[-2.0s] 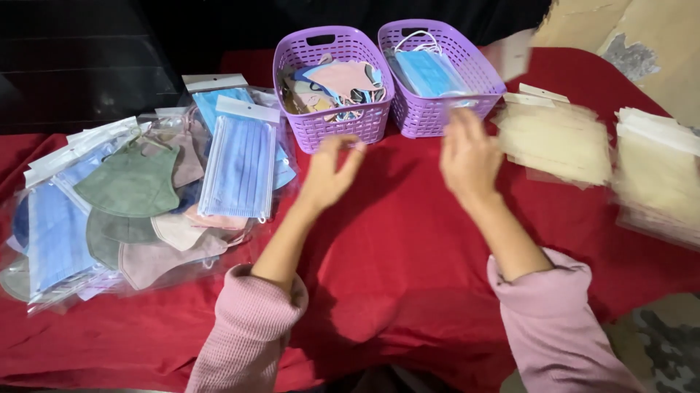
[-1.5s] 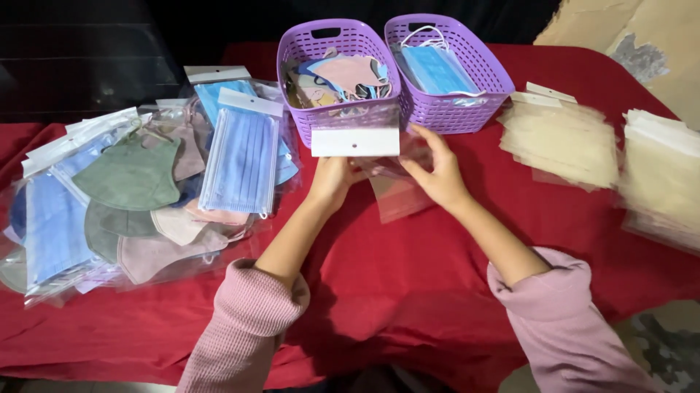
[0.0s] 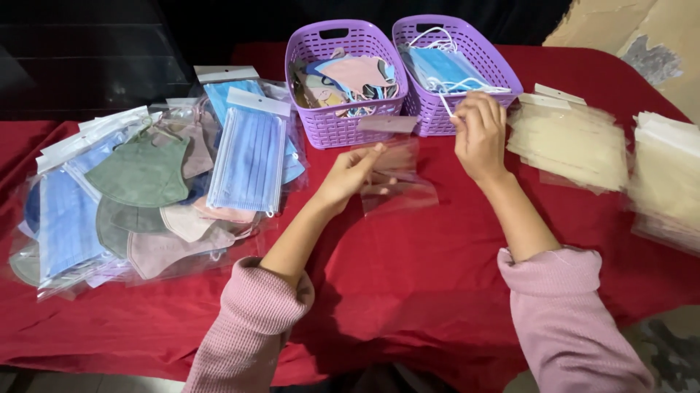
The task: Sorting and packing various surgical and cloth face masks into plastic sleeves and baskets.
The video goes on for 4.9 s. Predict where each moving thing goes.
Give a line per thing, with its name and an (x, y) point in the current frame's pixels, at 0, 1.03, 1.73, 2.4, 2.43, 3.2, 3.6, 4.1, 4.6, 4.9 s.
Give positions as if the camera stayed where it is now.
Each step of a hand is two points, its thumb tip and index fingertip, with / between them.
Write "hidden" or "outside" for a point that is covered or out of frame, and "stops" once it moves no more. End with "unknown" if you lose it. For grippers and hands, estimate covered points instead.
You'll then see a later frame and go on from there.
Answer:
clear plastic sleeve with white header: (393, 164) (330, 70) (329, 65) (340, 70) (340, 69) (368, 127) (343, 93) (336, 95) (402, 107) (353, 104)
light blue surgical mask: (443, 70) (443, 70) (443, 70) (443, 70) (440, 70) (450, 47) (467, 15) (376, 121) (424, 166) (416, 173)
left hand: (386, 145)/(388, 149) (355, 121)/(345, 93) (357, 108)/(336, 74) (358, 116)/(334, 80) (358, 117)/(334, 81) (335, 115)/(319, 102) (293, 101)/(343, 95) (356, 107)/(367, 117) (414, 148)/(406, 171) (374, 126)/(374, 116)
right hand: (450, 114)/(457, 117) (443, 122)/(452, 119) (459, 105)/(458, 108) (451, 74)/(455, 77) (445, 79)/(453, 79) (466, 55)/(469, 62) (484, 38)/(479, 30) (372, 205)/(376, 167) (451, 126)/(460, 90) (441, 119)/(443, 104)

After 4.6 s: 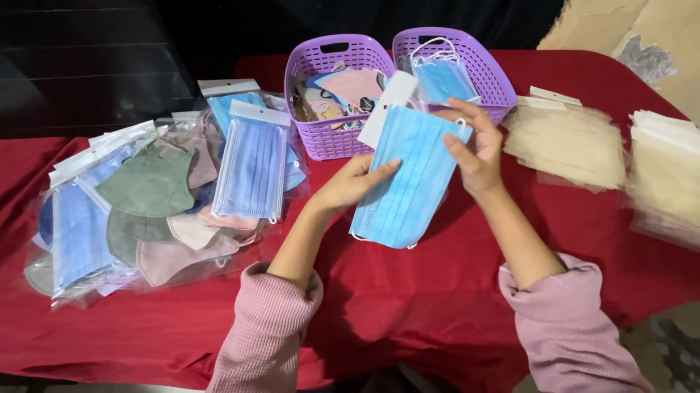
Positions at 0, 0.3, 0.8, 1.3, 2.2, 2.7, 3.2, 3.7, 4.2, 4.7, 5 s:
clear plastic sleeve with white header: (392, 118) (346, 115) (324, 119) (338, 120) (343, 130) (341, 130) stops
light blue surgical mask: (409, 177) (406, 183) (413, 172) (424, 170) (436, 230) (433, 228) stops
left hand: (405, 158)/(399, 180) (367, 136)/(367, 126) (347, 126)/(330, 107) (371, 149)/(351, 112) (374, 135)/(359, 128) (366, 139)/(351, 126) (359, 139)/(320, 106) (357, 141)/(317, 106) stops
right hand: (441, 135)/(449, 99) (433, 128)/(435, 112) (444, 120)/(437, 118) (460, 117)/(449, 122) (412, 174)/(413, 160) (432, 198)/(433, 186) (423, 172)/(420, 151) (428, 182)/(427, 162) (429, 192)/(432, 185) (422, 185)/(423, 172) (431, 189)/(435, 186)

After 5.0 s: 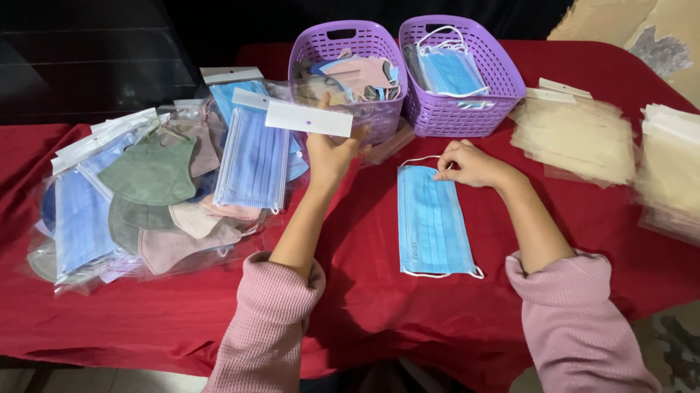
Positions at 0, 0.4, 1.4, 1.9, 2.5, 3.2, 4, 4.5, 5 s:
clear plastic sleeve with white header: (345, 119) (341, 117) (339, 114) (345, 119) (343, 122) (350, 122) (358, 119) (354, 119) (361, 111)
light blue surgical mask: (434, 219) (426, 213) (454, 200) (429, 196) (433, 187) (427, 202) (431, 199) (431, 201) (420, 202)
left hand: (363, 128)/(321, 92) (361, 127)/(320, 93) (368, 131)/(328, 95) (385, 139)/(347, 95) (377, 131)/(342, 95) (371, 138)/(350, 102) (369, 129)/(346, 94) (375, 135)/(352, 93) (391, 143)/(346, 95)
right hand: (438, 181)/(443, 178) (432, 158)/(437, 157) (457, 124)/(457, 122) (433, 129)/(435, 125) (444, 126)/(443, 122) (433, 140)/(429, 136) (438, 137)/(435, 136) (438, 137)/(434, 137) (433, 140)/(424, 131)

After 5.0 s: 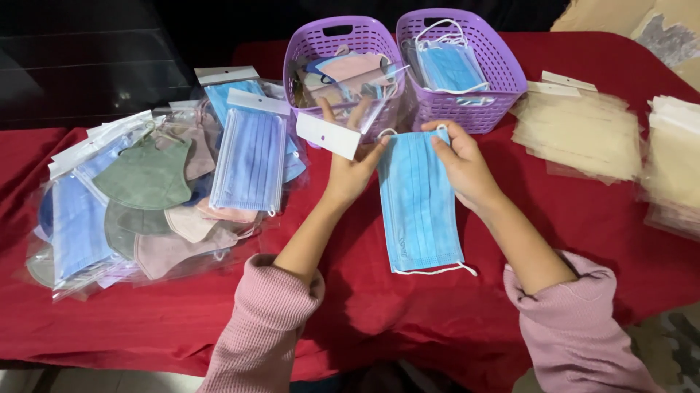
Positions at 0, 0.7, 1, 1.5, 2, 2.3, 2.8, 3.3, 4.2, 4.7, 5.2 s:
clear plastic sleeve with white header: (359, 109) (370, 115) (373, 114) (374, 114) (369, 113) (367, 115) (357, 124) (356, 125) (382, 124) (371, 117) (374, 110)
light blue surgical mask: (420, 201) (423, 206) (421, 205) (428, 211) (431, 204) (431, 200) (427, 188) (419, 167) (393, 137) (382, 125) (382, 116)
left hand: (390, 141)/(344, 94) (393, 154)/(380, 121) (396, 155)/(366, 111) (401, 149)/(340, 90) (401, 152)/(343, 91) (399, 152)/(337, 93) (404, 141)/(385, 105) (395, 150)/(337, 100) (401, 146)/(337, 112) (403, 150)/(330, 104) (414, 157)/(347, 106)
right hand: (433, 138)/(424, 128) (422, 152)/(415, 146) (423, 149)/(428, 141) (416, 156)/(433, 131) (424, 144)/(444, 119) (428, 163)/(445, 123) (429, 153)/(456, 123) (426, 155)/(455, 123) (415, 156)/(424, 142) (415, 155)/(421, 145) (420, 156)/(425, 152)

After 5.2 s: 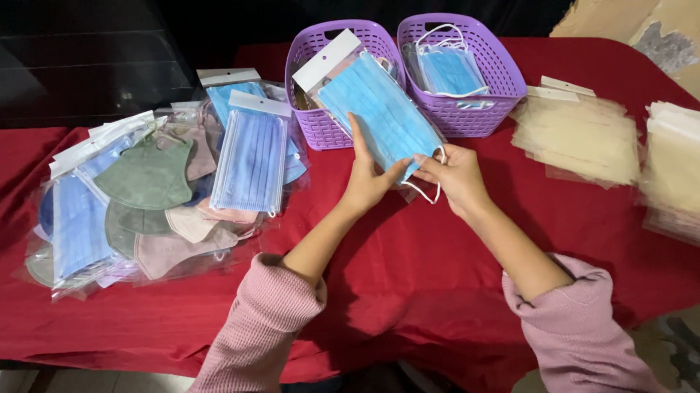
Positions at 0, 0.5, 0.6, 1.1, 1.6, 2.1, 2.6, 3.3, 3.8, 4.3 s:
clear plastic sleeve with white header: (372, 111) (372, 113) (371, 110) (348, 103) (355, 102) (382, 124) (399, 117) (393, 109) (411, 103) (399, 101)
light blue surgical mask: (380, 118) (379, 118) (379, 116) (353, 105) (363, 105) (386, 125) (401, 121) (395, 110) (412, 105) (402, 103)
left hand: (411, 158)/(346, 107) (404, 153)/(345, 102) (403, 153)/(343, 101) (377, 138)/(312, 102) (390, 142)/(322, 98) (401, 162)/(369, 104) (422, 200)/(383, 117) (395, 163)/(404, 142) (403, 164)/(406, 154) (390, 151)/(389, 149)
right hand: (417, 157)/(422, 154) (417, 158)/(417, 152) (418, 157)/(418, 153) (430, 149)/(432, 138) (420, 150)/(420, 143) (434, 144)/(447, 126) (451, 146)/(450, 151) (431, 144)/(430, 130) (440, 148)/(438, 138) (433, 148)/(435, 112)

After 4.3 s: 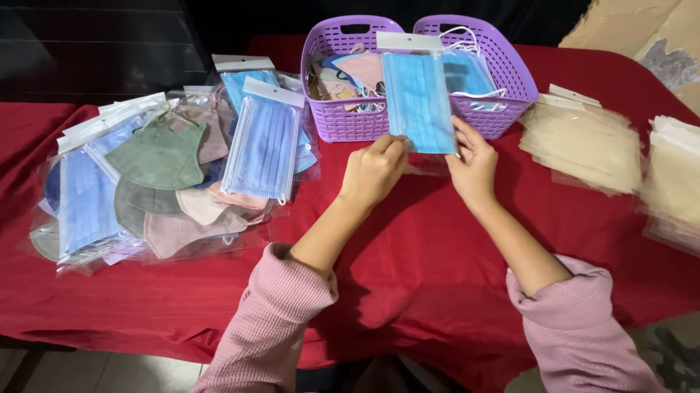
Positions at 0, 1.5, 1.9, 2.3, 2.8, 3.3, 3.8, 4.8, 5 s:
clear plastic sleeve with white header: (417, 102) (369, 84) (255, 101) (284, 122) (281, 105) (288, 94) (292, 95) (286, 93) (286, 93)
light blue surgical mask: (419, 104) (374, 88) (257, 106) (285, 125) (281, 107) (288, 96) (292, 97) (286, 95) (286, 95)
packaged periwinkle surgical mask: (262, 142) (262, 142) (262, 142) (235, 137) (238, 129) (245, 116) (248, 118) stops
clear plastic sleeve with white header: hidden hidden hidden hidden hidden (575, 138) (569, 138) (377, 108) (395, 128)
left hand: (404, 151)/(404, 149) (377, 135)/(359, 88) (249, 135)/(219, 105) (272, 126)/(267, 122) (289, 124)/(272, 121) (308, 154)/(301, 132) (301, 144)/(301, 134) (416, 157)/(413, 128) (400, 139)/(411, 128)
right hand: (447, 151)/(451, 115) (417, 166)/(422, 132) (430, 149)/(439, 119) (434, 146)/(439, 119) (435, 144)/(437, 123) (445, 138)/(444, 129) (543, 154)/(555, 152) (397, 186)/(406, 177) (457, 124)/(457, 105)

